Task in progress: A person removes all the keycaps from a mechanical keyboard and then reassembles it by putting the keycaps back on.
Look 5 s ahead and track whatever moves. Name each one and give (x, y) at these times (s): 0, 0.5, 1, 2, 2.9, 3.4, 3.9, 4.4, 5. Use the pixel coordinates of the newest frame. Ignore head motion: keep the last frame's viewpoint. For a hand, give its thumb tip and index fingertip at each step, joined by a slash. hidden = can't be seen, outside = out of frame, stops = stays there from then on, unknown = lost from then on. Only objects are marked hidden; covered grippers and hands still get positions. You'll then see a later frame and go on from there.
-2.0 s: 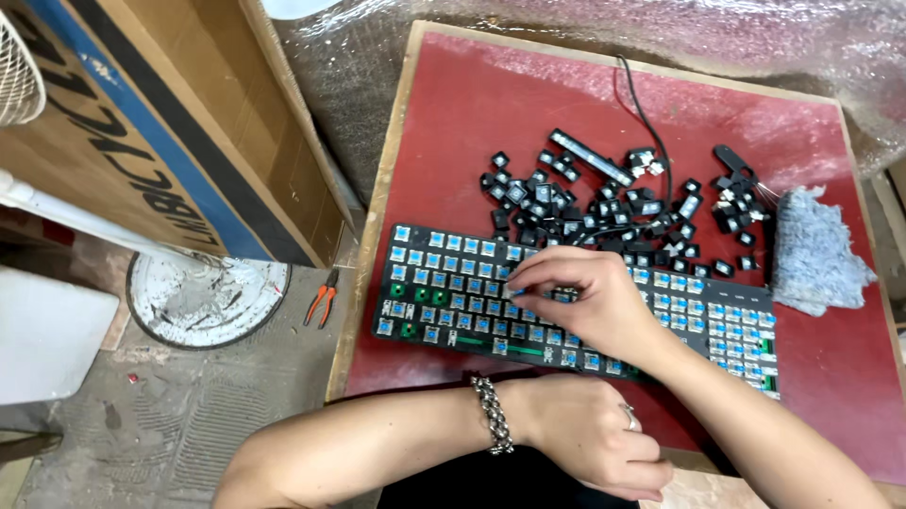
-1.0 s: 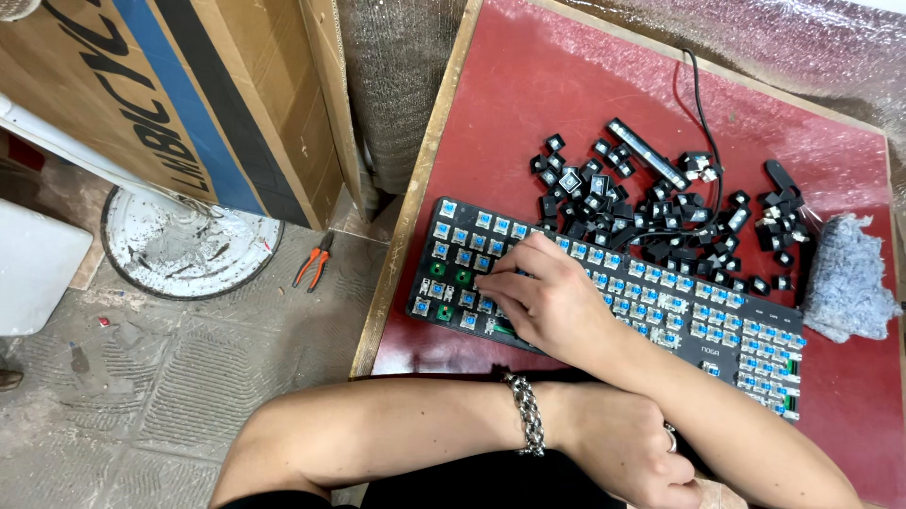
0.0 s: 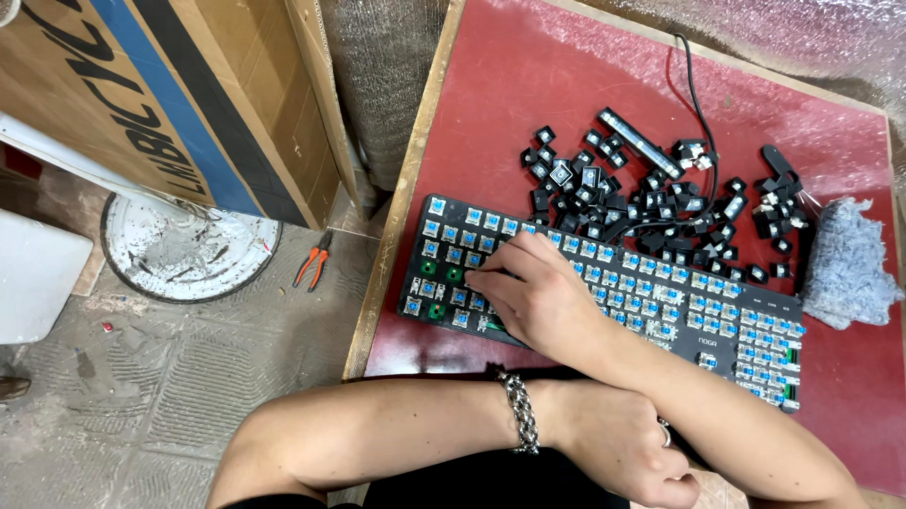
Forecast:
blue-stem keyboard switch: (470, 280) (502, 288) (505, 295) stops
blue-stem keyboard switch: hidden hidden hidden hidden hidden (739, 259) (731, 295) stops
left hand: (666, 465)/(674, 478) (697, 472)/(675, 477) (734, 438)/(735, 418) (695, 156)/(692, 160) (763, 286)/(770, 283) (737, 261)/(741, 250) (745, 308)/(736, 297) (734, 309)/(734, 295) (670, 226)/(685, 206)
right hand: (472, 281)/(469, 277) (511, 300)/(504, 287) (752, 286)/(749, 276) (776, 271)/(774, 264) (728, 295)/(729, 270) (754, 282)/(748, 281) (708, 302)/(706, 296) (710, 299)/(698, 302) (732, 310)/(731, 269)

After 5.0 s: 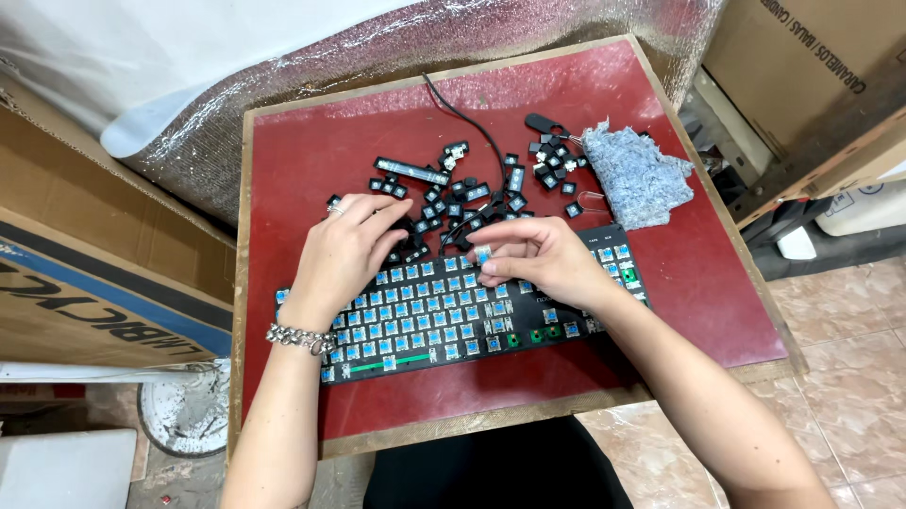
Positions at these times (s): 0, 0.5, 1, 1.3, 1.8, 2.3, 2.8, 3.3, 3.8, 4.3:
blue-stem keyboard switch: (483, 256) (488, 260) (405, 307) (329, 345) (308, 346) stops
left hand: (401, 231)/(406, 211) (531, 428)/(537, 396) (546, 430)/(541, 427) (553, 423)/(558, 419) (570, 426)/(592, 415) (572, 437)/(577, 438) (565, 434)/(557, 444) (558, 429)/(549, 440) (543, 444)/(560, 432) (538, 439)/(546, 434)
right hand: (486, 269)/(472, 238) (483, 278)/(471, 253) (403, 326)/(391, 318) (307, 359)/(304, 351) (292, 358)/(291, 356) (296, 357)/(291, 351) (299, 357)/(297, 354) (295, 354)/(292, 355) (379, 176)/(370, 174) (463, 174)/(428, 159)

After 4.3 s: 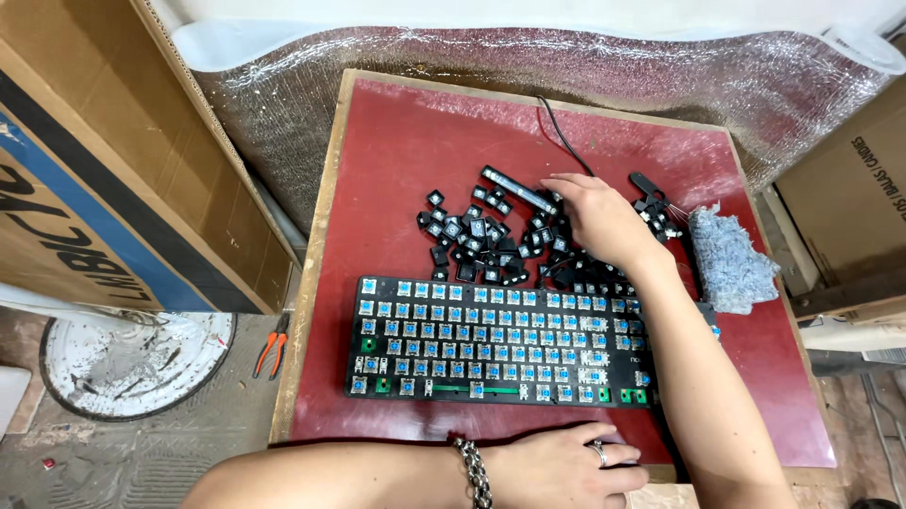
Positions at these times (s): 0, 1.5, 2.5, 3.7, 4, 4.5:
blue-stem keyboard switch: (556, 195) (586, 291) (610, 299) (550, 304) (432, 362) (364, 357)
left hand: (615, 503)/(614, 496) (641, 392)/(643, 385) (609, 308)/(628, 301) (638, 487)/(646, 496) (619, 501)/(607, 504) outside/(608, 507)
right hand: (576, 209)/(543, 182) (575, 308)/(574, 280) (577, 310)/(595, 298) (550, 309)/(547, 300) (432, 368)/(427, 364) (368, 366)/(369, 359)

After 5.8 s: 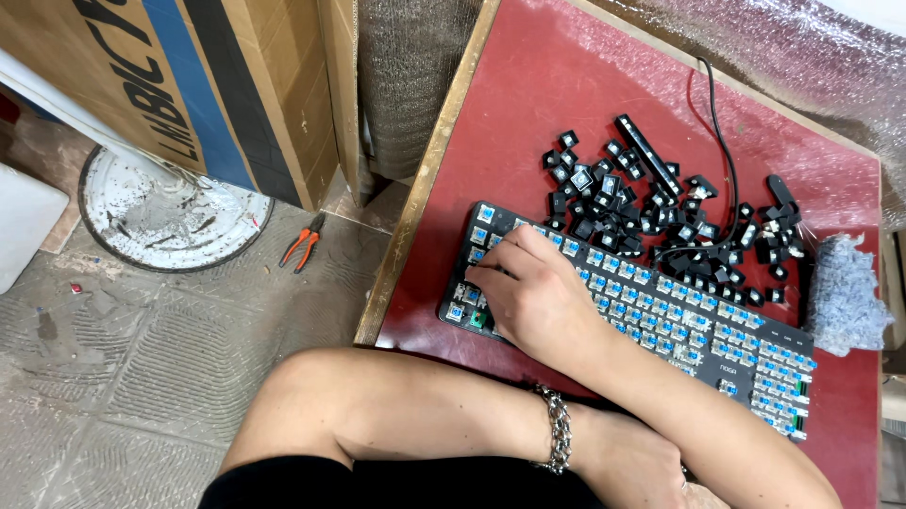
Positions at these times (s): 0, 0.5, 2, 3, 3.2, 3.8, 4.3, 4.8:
blue-stem keyboard switch: hidden hidden hidden hidden hidden (713, 283) (730, 288) (732, 284)
left hand: (663, 492)/(639, 490) (662, 488)/(643, 489) (652, 486)/(635, 481) (687, 195)/(710, 205) (698, 186)/(702, 193) (703, 293)/(725, 270) (718, 309)/(754, 260) (725, 310)/(746, 248)
right hand: (480, 270)/(467, 269) (467, 277)/(463, 277) (758, 266)/(756, 260) (850, 260)/(853, 255) (828, 263)/(833, 254) (717, 295)/(735, 269) (727, 290)/(736, 271) (728, 290)/(735, 273)

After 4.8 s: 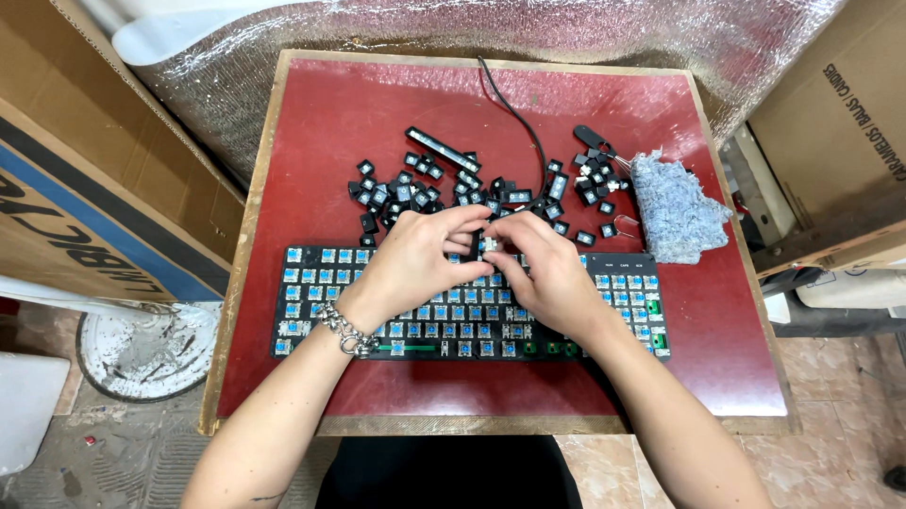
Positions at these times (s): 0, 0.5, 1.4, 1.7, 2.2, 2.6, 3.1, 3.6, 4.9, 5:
blue-stem keyboard switch: (488, 245) (536, 209) (514, 334) (506, 334) (507, 334) (505, 333) (505, 336) (506, 339) (508, 350) (508, 350)
left hand: (487, 270)/(488, 210) (401, 215)/(412, 175) (470, 231)/(474, 224) (471, 236)/(479, 229) (473, 238)/(479, 229) (471, 238)/(479, 229) (470, 239)/(478, 230) (476, 245)/(482, 236) (474, 259)/(486, 250) (475, 258)/(487, 250)
right hand: (492, 251)/(487, 235) (543, 215)/(534, 184) (539, 359)/(533, 343) (527, 362)/(524, 352) (526, 360)/(521, 343) (526, 360)/(526, 344) (523, 359)/(523, 344) (522, 359)/(524, 349) (601, 217)/(596, 195) (608, 210)/(597, 189)

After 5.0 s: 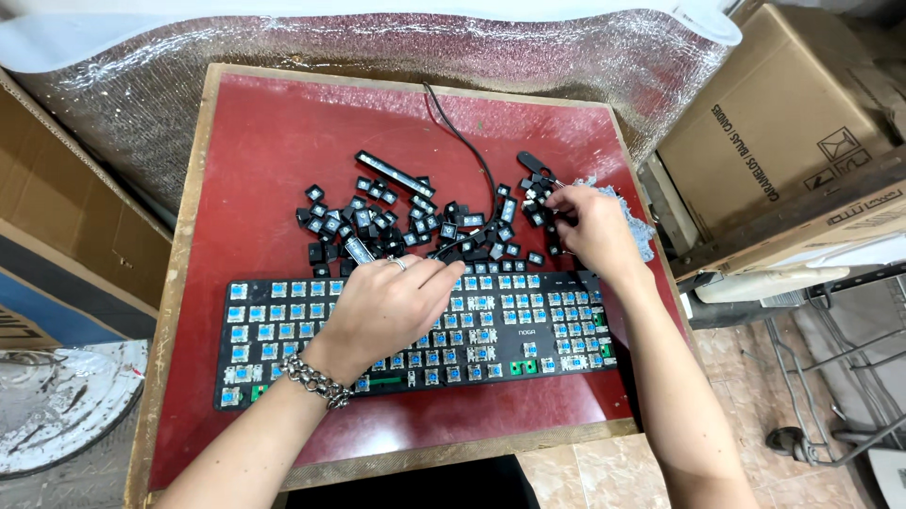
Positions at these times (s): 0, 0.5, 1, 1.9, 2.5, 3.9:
blue-stem keyboard switch: hidden (517, 222) (490, 265) (480, 296) (489, 281) (516, 363)
black keycap: hidden (526, 226) (481, 270) (460, 278) (438, 286) hidden
left hand: (449, 280)/(460, 270) (450, 285)/(459, 278) (461, 294)/(466, 281) (470, 301)/(473, 295) (445, 293)/(454, 269) (437, 258)/(440, 242)
right hand: (558, 227)/(548, 207) (520, 238)/(516, 208) (501, 279)/(487, 254) (477, 315)/(474, 287) (493, 292)/(490, 265) (518, 364)/(516, 363)

